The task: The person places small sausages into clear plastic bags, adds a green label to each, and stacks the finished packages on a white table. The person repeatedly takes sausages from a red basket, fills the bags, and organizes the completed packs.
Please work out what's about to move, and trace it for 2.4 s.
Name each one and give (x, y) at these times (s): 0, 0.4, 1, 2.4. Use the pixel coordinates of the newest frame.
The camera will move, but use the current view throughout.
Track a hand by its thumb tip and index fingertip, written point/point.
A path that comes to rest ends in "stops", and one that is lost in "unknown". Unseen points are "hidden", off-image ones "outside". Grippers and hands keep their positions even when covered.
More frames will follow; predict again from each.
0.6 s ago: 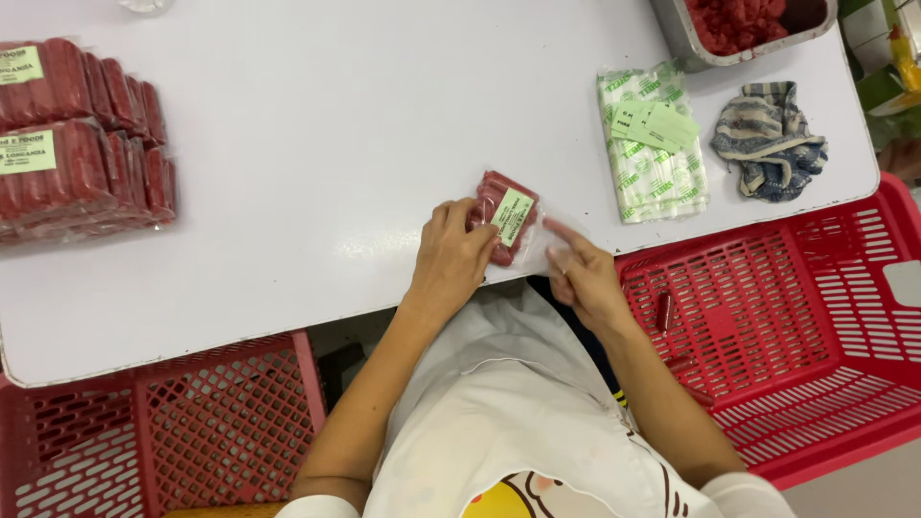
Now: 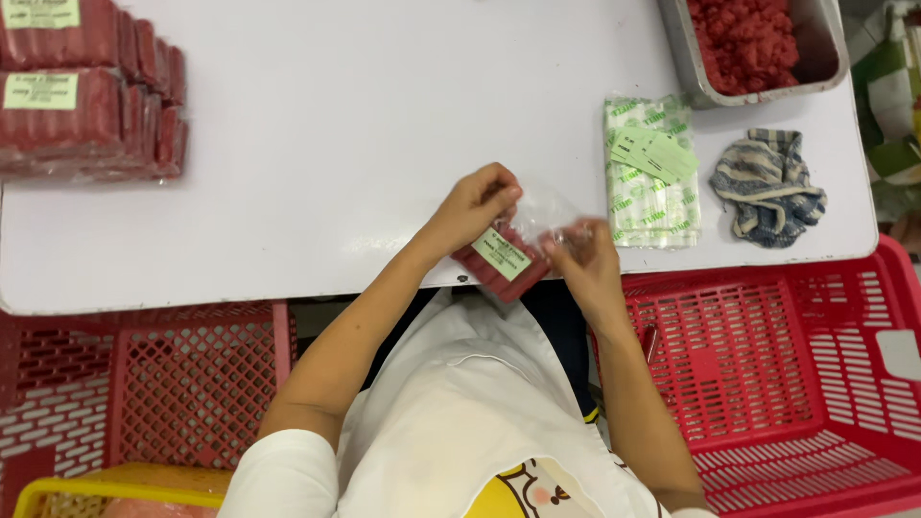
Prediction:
clear bag of sausages with green label: (504, 256) (455, 197) (420, 198) (341, 191)
left hand: (520, 195)/(518, 187) (433, 206)/(425, 203) (408, 187)/(398, 166) (330, 205)/(327, 162)
right hand: (548, 241)/(565, 222) (474, 195)/(479, 193) (424, 221)/(416, 202) (656, 258)/(653, 249)

